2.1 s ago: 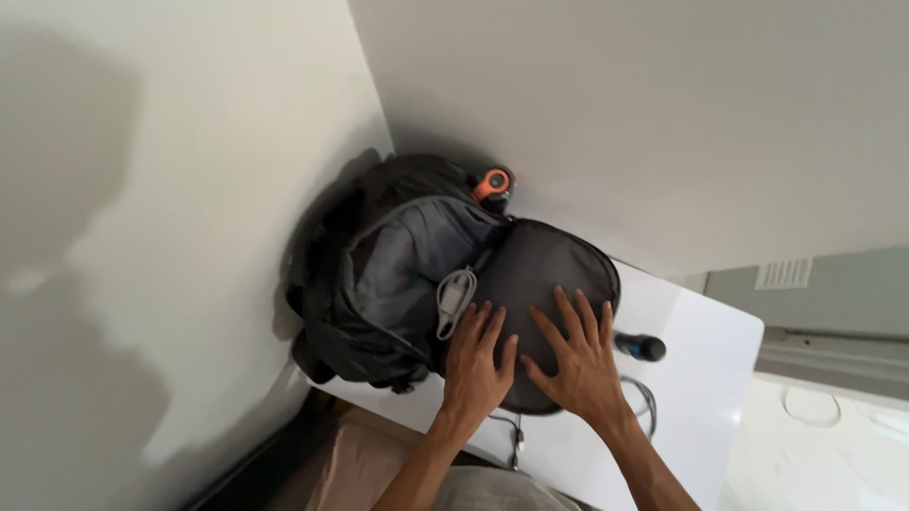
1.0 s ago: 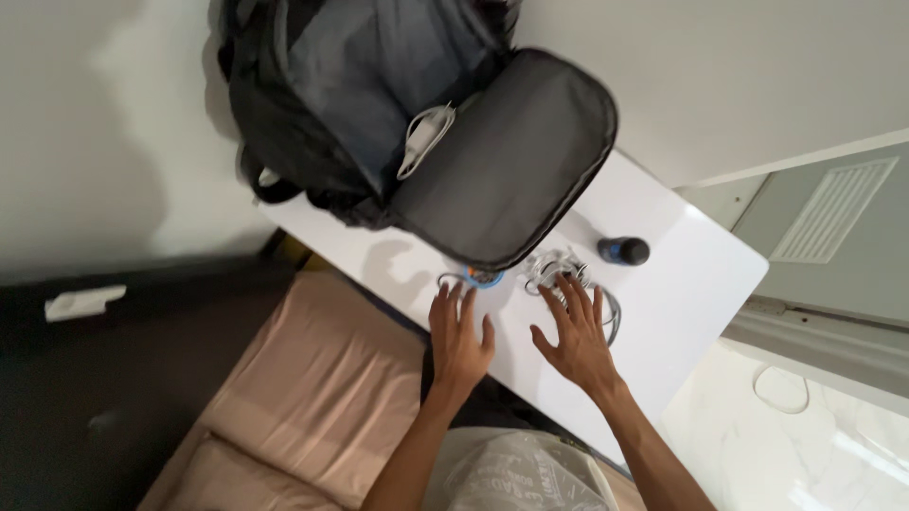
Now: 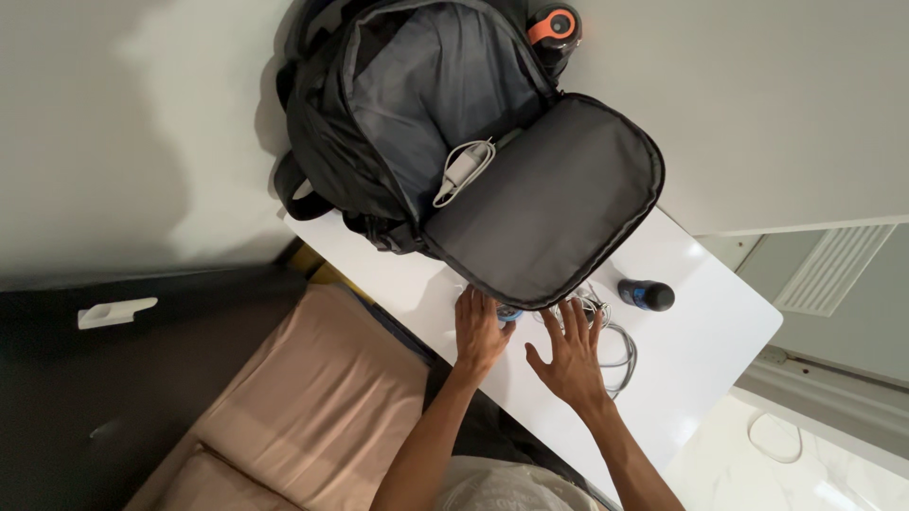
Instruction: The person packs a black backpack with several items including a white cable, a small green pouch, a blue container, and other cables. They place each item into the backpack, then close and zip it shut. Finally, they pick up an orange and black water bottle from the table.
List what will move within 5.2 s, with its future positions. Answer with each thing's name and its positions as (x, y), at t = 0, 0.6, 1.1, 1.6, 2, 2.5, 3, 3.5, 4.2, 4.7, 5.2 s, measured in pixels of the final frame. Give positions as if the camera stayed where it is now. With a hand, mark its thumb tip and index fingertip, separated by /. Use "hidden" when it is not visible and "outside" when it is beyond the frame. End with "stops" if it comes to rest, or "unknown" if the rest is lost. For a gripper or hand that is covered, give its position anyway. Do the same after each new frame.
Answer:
round blue container with orange label: (507, 312) (459, 328) (411, 227) (444, 137) (445, 89) (460, 92) (475, 114) stops
small black and blue deodorant bottle: (645, 295) (645, 295) (645, 295) (645, 295) (645, 295) (645, 295) (645, 295) (645, 295) (645, 295) (605, 317) (619, 323)
black backpack: (447, 135) (447, 135) (447, 135) (411, 111) (400, 120) stops
left hand: (512, 322)/(492, 283) (474, 346)/(437, 306) (423, 263)/(376, 191) (427, 172)/(429, 86) (437, 125)/(470, 71) (441, 126)/(481, 74) (422, 153)/(442, 94) (468, 246)/(463, 200) (530, 384)/(543, 349) (536, 377)/(545, 341) (539, 378)/(547, 344)
right hand: (527, 347)/(543, 302) (546, 332)/(554, 313) (488, 267)/(496, 220) (453, 199)/(472, 150) (444, 193)/(469, 141) (438, 196)/(461, 140) (443, 196)/(469, 136) (501, 267)/(522, 217) (599, 360)/(631, 328) (591, 329)/(619, 303) (610, 337)/(649, 311)

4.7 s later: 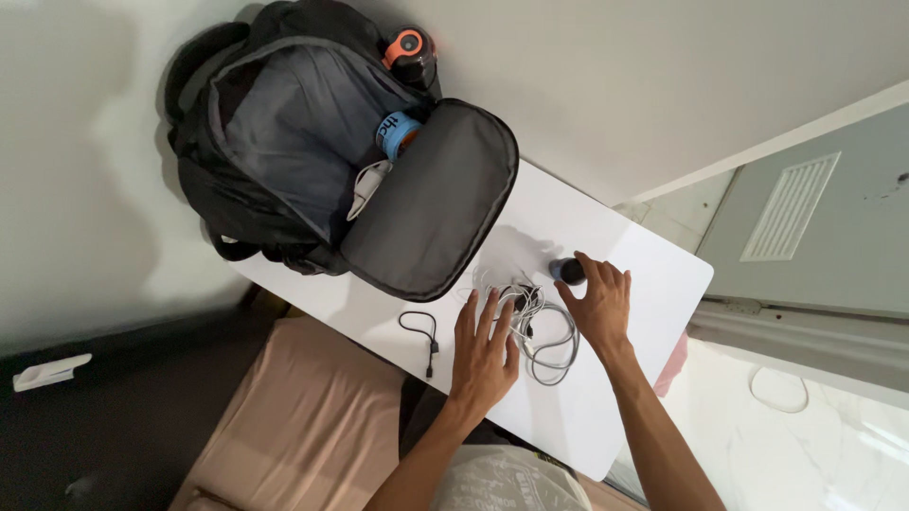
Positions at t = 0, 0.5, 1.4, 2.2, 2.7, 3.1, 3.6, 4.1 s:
small black and blue deodorant bottle: (567, 270) (569, 268) (325, 225) (279, 175) (304, 189) (306, 177) (311, 170) hidden
black backpack: (330, 146) (330, 146) (330, 146) (337, 108) (340, 107) (337, 108) (327, 104) (323, 105)
left hand: (508, 338)/(507, 302) (506, 336)/(503, 302) (360, 246)/(311, 182) (314, 200)/(294, 156) (322, 196)/(309, 163) (332, 194)/(335, 171) (333, 211)/(336, 178) (333, 216)/(325, 183)
right hand: (558, 286)/(578, 254) (565, 283)/(594, 251) (357, 245)/(315, 186) (329, 242)/(339, 189) (350, 253)/(360, 197) (351, 263)/(361, 202) (345, 257)/(351, 199) (349, 256)/(342, 192)

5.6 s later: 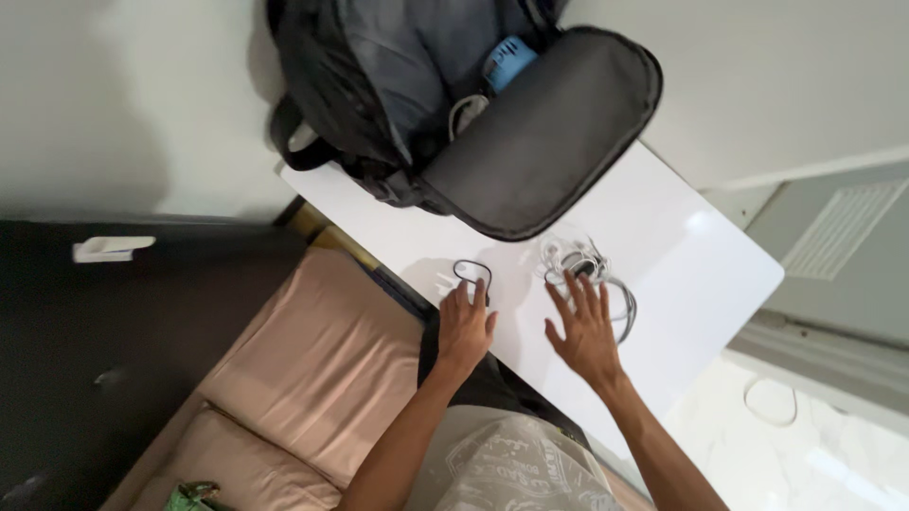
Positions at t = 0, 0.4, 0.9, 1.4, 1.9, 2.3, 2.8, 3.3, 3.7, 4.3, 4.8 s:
short black cable: (473, 275) (475, 268) (500, 271) (501, 275) (507, 274) (488, 288) (498, 288) (513, 293) (545, 287) (526, 242) (403, 91)
grey braided cable: (616, 309) (616, 309) (616, 309) (616, 309) (593, 310) (589, 308) (592, 313) (607, 325) (630, 342) (605, 298) (465, 99)
left hand: (494, 312)/(479, 280) (478, 309)/(486, 280) (483, 294)/(491, 272) (489, 296)/(495, 274) (508, 296)/(505, 269) (499, 301)/(499, 272) (503, 305)/(501, 281) (516, 312)/(517, 290) (555, 325)/(559, 302) (533, 298)/(541, 274) (385, 94)/(396, 69)
right hand: (545, 320)/(549, 282) (564, 318)/(572, 284) (563, 319)/(576, 290) (579, 312)/(594, 291) (566, 328)/(580, 310) (553, 329)/(568, 314) (568, 341)/(578, 330) (612, 348)/(613, 340) (660, 357)/(656, 349) (641, 306)/(641, 297) (540, 110)/(525, 96)

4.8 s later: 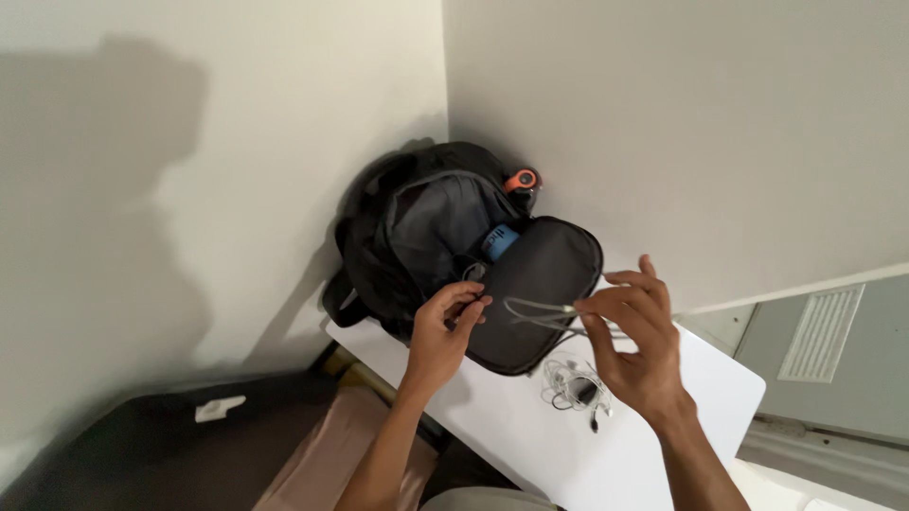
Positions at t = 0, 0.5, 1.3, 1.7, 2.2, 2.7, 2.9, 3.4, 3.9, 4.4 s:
short black cable: (470, 287) (457, 273) hidden hidden hidden hidden hidden hidden hidden hidden
grey braided cable: (551, 315) (438, 233) (456, 210) (562, 259) (716, 370) (745, 392) (739, 377) (670, 311) (619, 318) (697, 386)
left hand: (481, 302)/(482, 286) (465, 278)/(454, 264) (486, 312)/(476, 270) (542, 312)/(548, 297) (619, 373)/(621, 381) (638, 398)/(642, 397) (649, 426)/(637, 396) (604, 350)/(608, 350) (569, 340)/(583, 350) (611, 386)/(607, 385)
right hand: (587, 312)/(580, 309) (526, 285)/(519, 273) (539, 298)/(535, 288) (612, 320)/(609, 311) (700, 380)/(690, 373) (702, 397)/(697, 397) (687, 388)/(689, 390) (605, 399)/(637, 355) (580, 405)/(595, 372) (610, 434)/(624, 375)

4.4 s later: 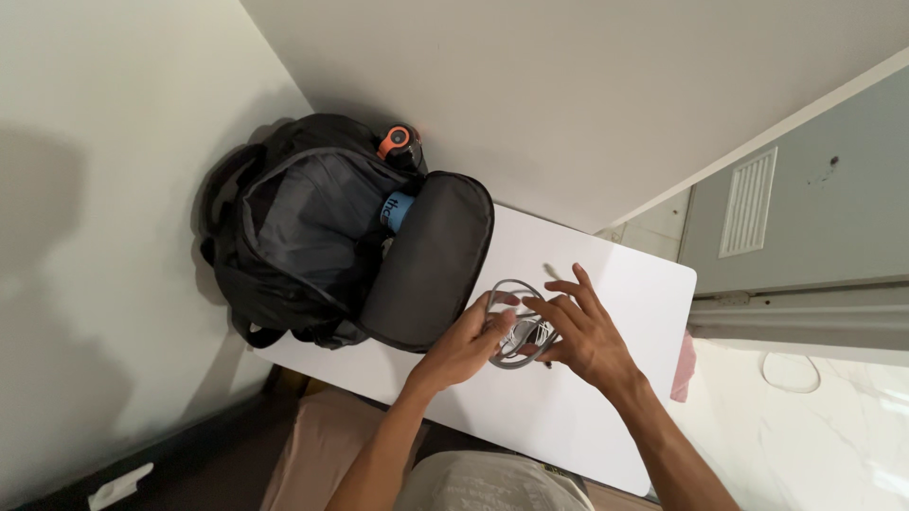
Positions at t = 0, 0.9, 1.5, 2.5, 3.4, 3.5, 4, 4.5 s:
grey braided cable: (517, 322) (524, 321) (464, 275) (392, 238) (398, 233) (410, 237) (419, 234) (394, 233)
black backpack: (338, 234) (338, 234) (338, 234) (338, 234) (358, 228) (357, 227) (357, 229) (365, 237)
left hand: (513, 314)/(517, 311) (563, 359)/(520, 312) (464, 318)/(438, 259) (346, 245)/(353, 239) (379, 228)/(358, 209) (388, 246)/(373, 232) (388, 262)/(387, 216) (378, 279)/(368, 226)
right hand: (530, 358)/(526, 299) (542, 336)/(522, 292) (452, 297)/(437, 252) (384, 259)/(377, 211) (397, 252)/(393, 225) (399, 252)/(397, 229) (394, 268)/(391, 234) (394, 277)/(396, 239)

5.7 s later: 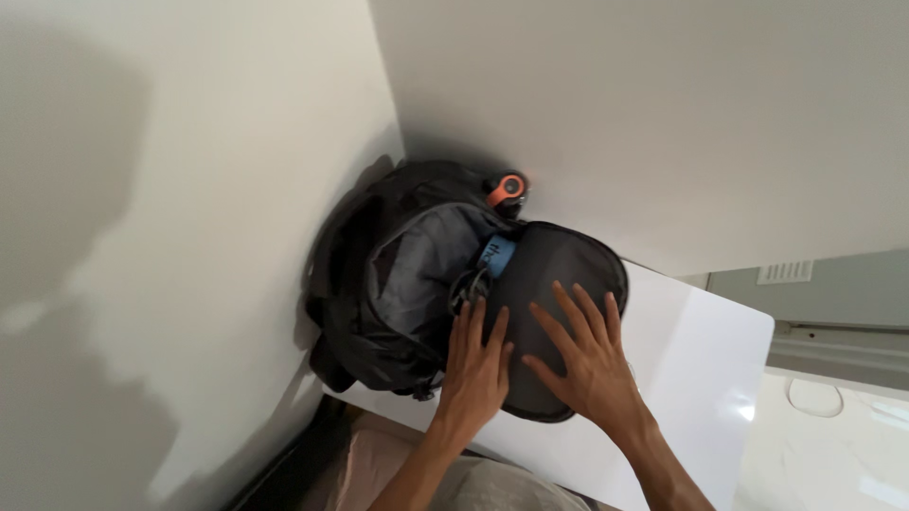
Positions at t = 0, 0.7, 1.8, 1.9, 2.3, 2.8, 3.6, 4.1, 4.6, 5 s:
tangled white earphone cable: (635, 377) (635, 377) (608, 388) (607, 389) (608, 391) (605, 389) (644, 400) (669, 408) (693, 416) (625, 367)
small black adapter with cord: hidden (621, 394) (621, 394) (621, 394) (621, 394) (624, 397) (642, 414) (654, 417) (686, 423) (660, 429)
left hand: (510, 345)/(502, 309) (646, 421)/(654, 388) (603, 397)/(580, 368) (599, 396)/(587, 379) (592, 389)/(587, 385) (595, 394)/(581, 379) (648, 423)/(654, 388) (682, 415)/(669, 386) (687, 405)/(680, 389) (610, 362)/(613, 346)
right hand: (525, 362)/(535, 308) (657, 416)/(674, 372) (633, 417)/(643, 379) (632, 418)/(643, 379) (631, 421)/(641, 381) (626, 419)/(619, 401) (659, 410)/(660, 402) (676, 403)/(672, 394) (693, 404)/(685, 387) (649, 378)/(638, 356)

